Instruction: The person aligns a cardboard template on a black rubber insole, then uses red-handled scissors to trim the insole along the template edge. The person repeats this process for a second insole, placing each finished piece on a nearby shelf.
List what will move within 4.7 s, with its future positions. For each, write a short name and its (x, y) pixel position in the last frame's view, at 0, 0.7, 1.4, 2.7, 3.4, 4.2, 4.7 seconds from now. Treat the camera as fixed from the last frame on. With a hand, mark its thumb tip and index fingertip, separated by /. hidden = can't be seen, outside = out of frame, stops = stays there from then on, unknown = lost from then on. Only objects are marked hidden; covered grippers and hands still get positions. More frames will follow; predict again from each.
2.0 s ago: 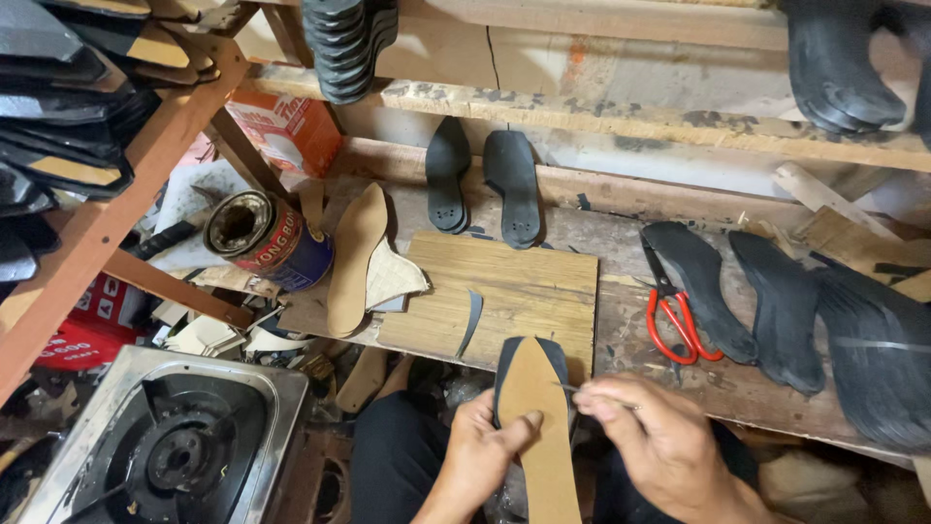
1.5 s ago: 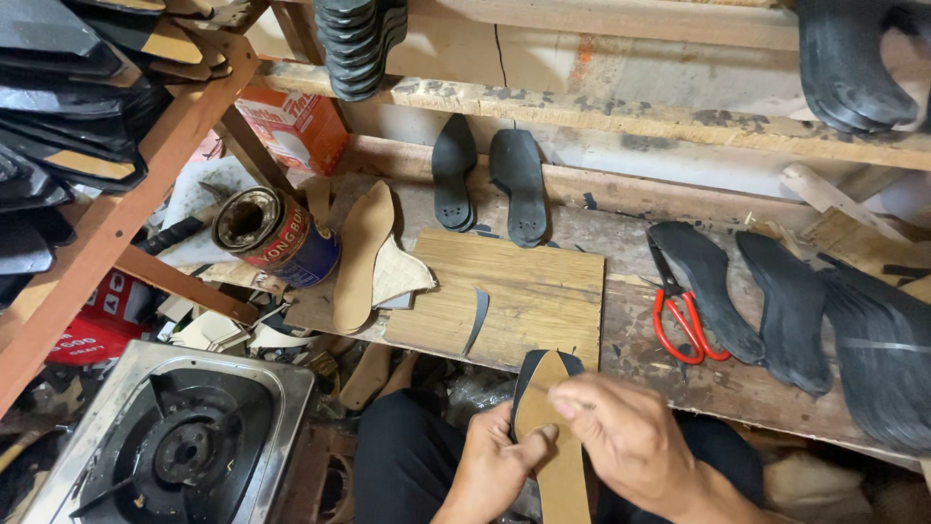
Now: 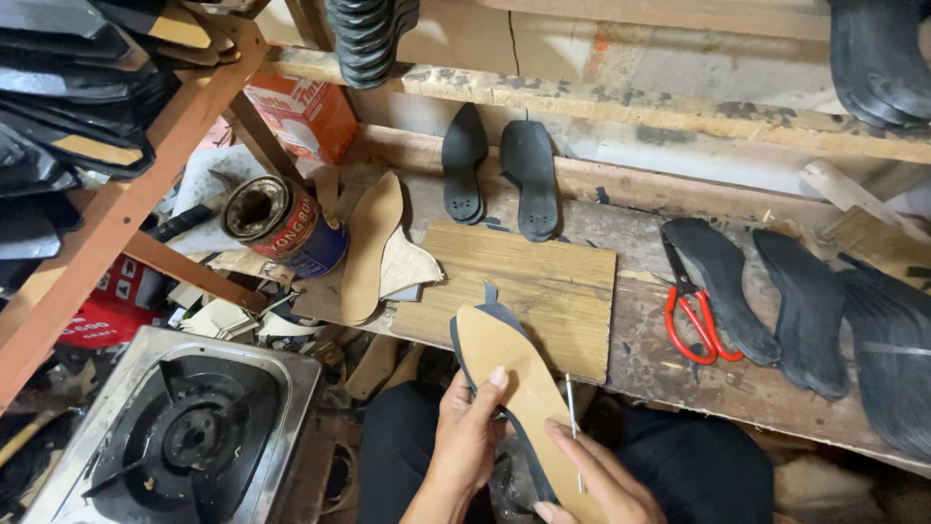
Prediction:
tan cardboard insole template: (535, 406) (632, 320) stops
black rubber insole: (518, 422) (516, 393) (512, 383) (512, 375) (531, 166) (533, 175) (533, 175)
black rubber insole: (720, 287) (720, 287) (720, 287) (720, 287) (720, 287) (716, 269) (532, 380)
thin silver marking pen: (575, 429) (577, 433) (579, 437) (558, 407) hidden hidden hidden
left hand: (497, 375)/(506, 363) (482, 367)/(494, 361) (478, 366)/(491, 357) (481, 365)/(498, 351) (446, 392)/(443, 368) (447, 404)/(450, 382) (527, 379)/(541, 365)
right hand: (546, 506)/(556, 430) (640, 408)/(638, 376) (595, 449)/(594, 435) (541, 458)/(543, 395) (512, 187)/(544, 146) (714, 309)/(744, 274) (599, 394)/(605, 354)

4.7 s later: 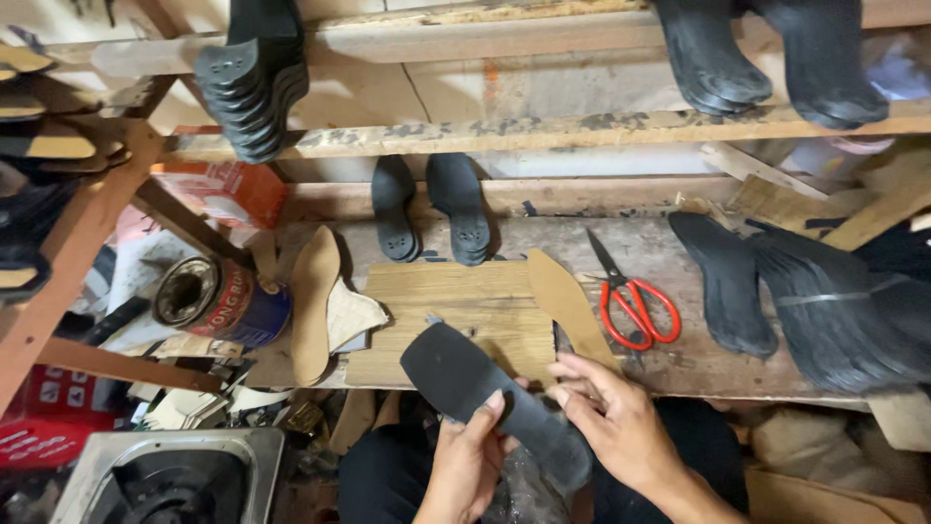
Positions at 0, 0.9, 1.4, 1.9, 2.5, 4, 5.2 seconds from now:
tan cardboard insole template: (575, 317) (572, 320) (566, 321) (558, 319) (475, 384) (477, 399) (483, 398)
black rubber insole: (495, 400) (482, 410) (476, 384) (478, 373) (465, 344) (490, 381) (496, 381)
left hand: (494, 400)/(507, 383) (461, 403)/(474, 386) (453, 376)/(469, 359) (456, 366)/(467, 351) (477, 375)/(475, 355) (459, 372)/(449, 356) (463, 371)/(451, 352)
right hand: (565, 399)/(563, 359) (593, 376)/(608, 329) (586, 373)/(607, 315) (577, 363)/(598, 313) (551, 411)/(559, 361) (571, 461)/(560, 430) (579, 458)/(567, 430)

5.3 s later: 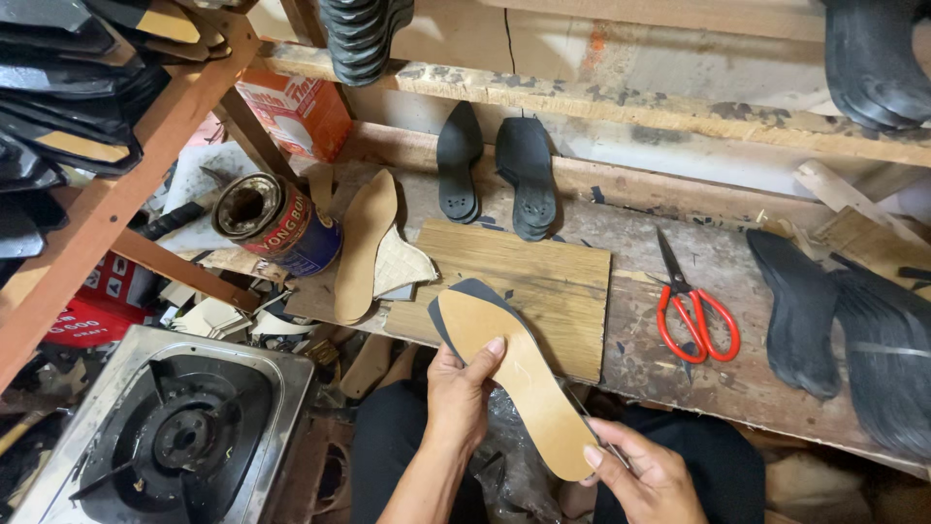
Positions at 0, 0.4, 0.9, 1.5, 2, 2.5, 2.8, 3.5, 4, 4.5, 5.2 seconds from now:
tan cardboard insole template: (519, 374) (519, 375) (519, 372) (524, 373) (525, 381) (557, 430) (560, 445) (564, 439) (560, 436) (546, 423) (561, 448)
black rubber insole: (529, 360) (531, 362) (530, 356) (533, 358) (525, 366) (525, 385) (527, 391) (532, 395) (528, 394) (512, 379) (527, 396)
thin silver marking pen: (599, 434) (599, 436) (598, 432) (609, 443) (605, 464) (571, 405) (550, 419) (580, 366) (586, 351) (576, 376) (562, 406)
left hand: (497, 342)/(490, 324) (499, 344)/(488, 321) (497, 341)/(491, 325) (503, 340)/(498, 324) (505, 345)/(502, 330) (556, 407)/(560, 392) (566, 425)/(563, 404) (565, 417)/(567, 411) (562, 419)/(564, 411) (546, 403)/(550, 391) (562, 419)/(563, 400)
right hand: (591, 453)/(582, 423) (589, 456)/(581, 425) (589, 455)/(579, 424) (596, 458)/(588, 426) (583, 472)/(579, 438) (582, 417)/(571, 397) (557, 429)/(552, 414) (586, 381)/(580, 369) (602, 362)/(597, 348) (590, 403)/(588, 381) (560, 415)/(556, 401)

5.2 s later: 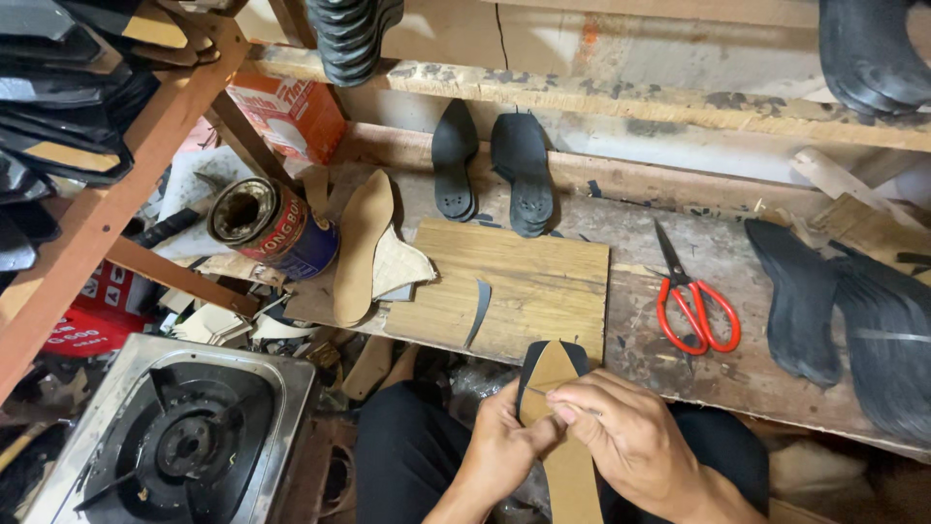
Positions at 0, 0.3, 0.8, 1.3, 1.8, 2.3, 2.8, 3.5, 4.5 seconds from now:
tan cardboard insole template: (564, 444) (564, 441) (562, 442) (564, 435) (550, 425) (562, 430) (549, 418) (569, 381) (627, 321)
black rubber insole: (529, 393) (530, 392) (531, 390) (530, 392) (513, 382) (522, 385) (505, 374) (534, 413) (540, 414)
thin silver marking pen: (564, 402) (560, 384) (574, 369) (588, 353) (581, 378) (587, 364) (586, 402) (609, 407) (656, 323)
left hand: (565, 415)/(566, 396) (565, 417)/(567, 396) (561, 422)/(566, 391) (565, 420)/(567, 392) (550, 407)/(551, 387) (561, 415)/(563, 394) (543, 396)/(543, 383) (529, 376)/(530, 367) (527, 379)/(530, 364)
right hand: (563, 411)/(558, 397) (569, 398)/(569, 386) (569, 413)/(564, 401) (601, 371)/(597, 359) (596, 399)/(590, 382) (603, 386)/(595, 366) (600, 424)/(600, 408) (588, 468)/(595, 394) (703, 332)/(712, 303)

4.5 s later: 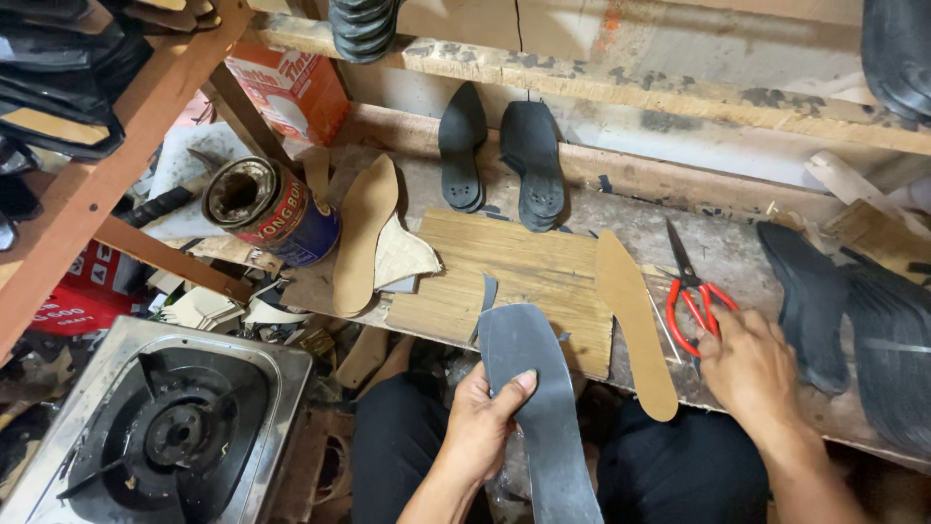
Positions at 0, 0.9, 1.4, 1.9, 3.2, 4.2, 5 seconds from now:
black rubber insole: (541, 412) (543, 419) (545, 424) (541, 423) (541, 426) (543, 429) (531, 430)
red-handled scissors: (694, 287) (609, 451) (594, 465) (591, 462) (598, 461) (602, 467) (591, 467)
left hand: (529, 376)/(533, 362) (530, 379)/(530, 357) (530, 384)/(531, 364) (527, 385)/(524, 362) (529, 385)/(526, 361) (531, 390)/(529, 364) (509, 369)/(512, 348)
right hand: (706, 334)/(716, 305) (596, 489)/(598, 453) (593, 504)/(582, 472) (601, 509)/(587, 467) (595, 504)/(584, 475) (607, 523)/(591, 497) (599, 520)/(592, 502)

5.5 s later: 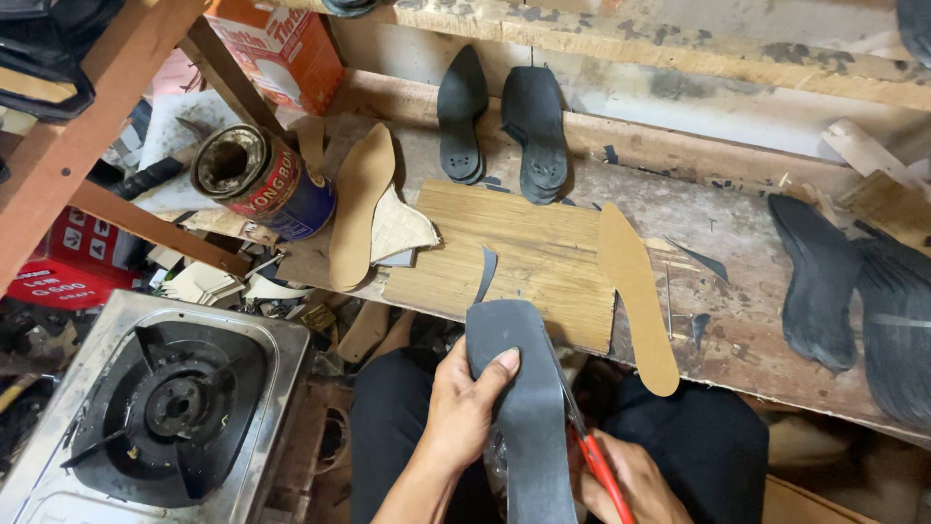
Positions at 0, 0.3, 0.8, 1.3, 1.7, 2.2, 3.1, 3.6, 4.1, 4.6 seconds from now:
black rubber insole: (529, 412) (526, 412) (525, 418) (520, 423) (523, 427) (520, 427) (524, 432) (526, 438) (525, 440) (513, 421)
red-handled scissors: (583, 434) (583, 435) (579, 434) (587, 446) (577, 434) (581, 437) (580, 428) (582, 423) (583, 419) (592, 403)
left hand: (513, 355)/(515, 335) (511, 356)/(513, 334) (513, 366)/(519, 343) (513, 372)/(516, 351) (519, 380)/(524, 359) (520, 381)/(525, 362) (529, 395)/(537, 377) (536, 405)/(545, 386) (536, 409)/(545, 389) (530, 392)/(540, 371)
right hand: (586, 477)/(573, 455) (583, 485)/(588, 470) (572, 481)/(581, 473) (578, 494)/(593, 482) (569, 482)/(578, 472) (575, 487)/(587, 476) (570, 471)/(572, 458) (568, 471)/(561, 451) (570, 466)/(570, 454) (589, 448)/(606, 445)

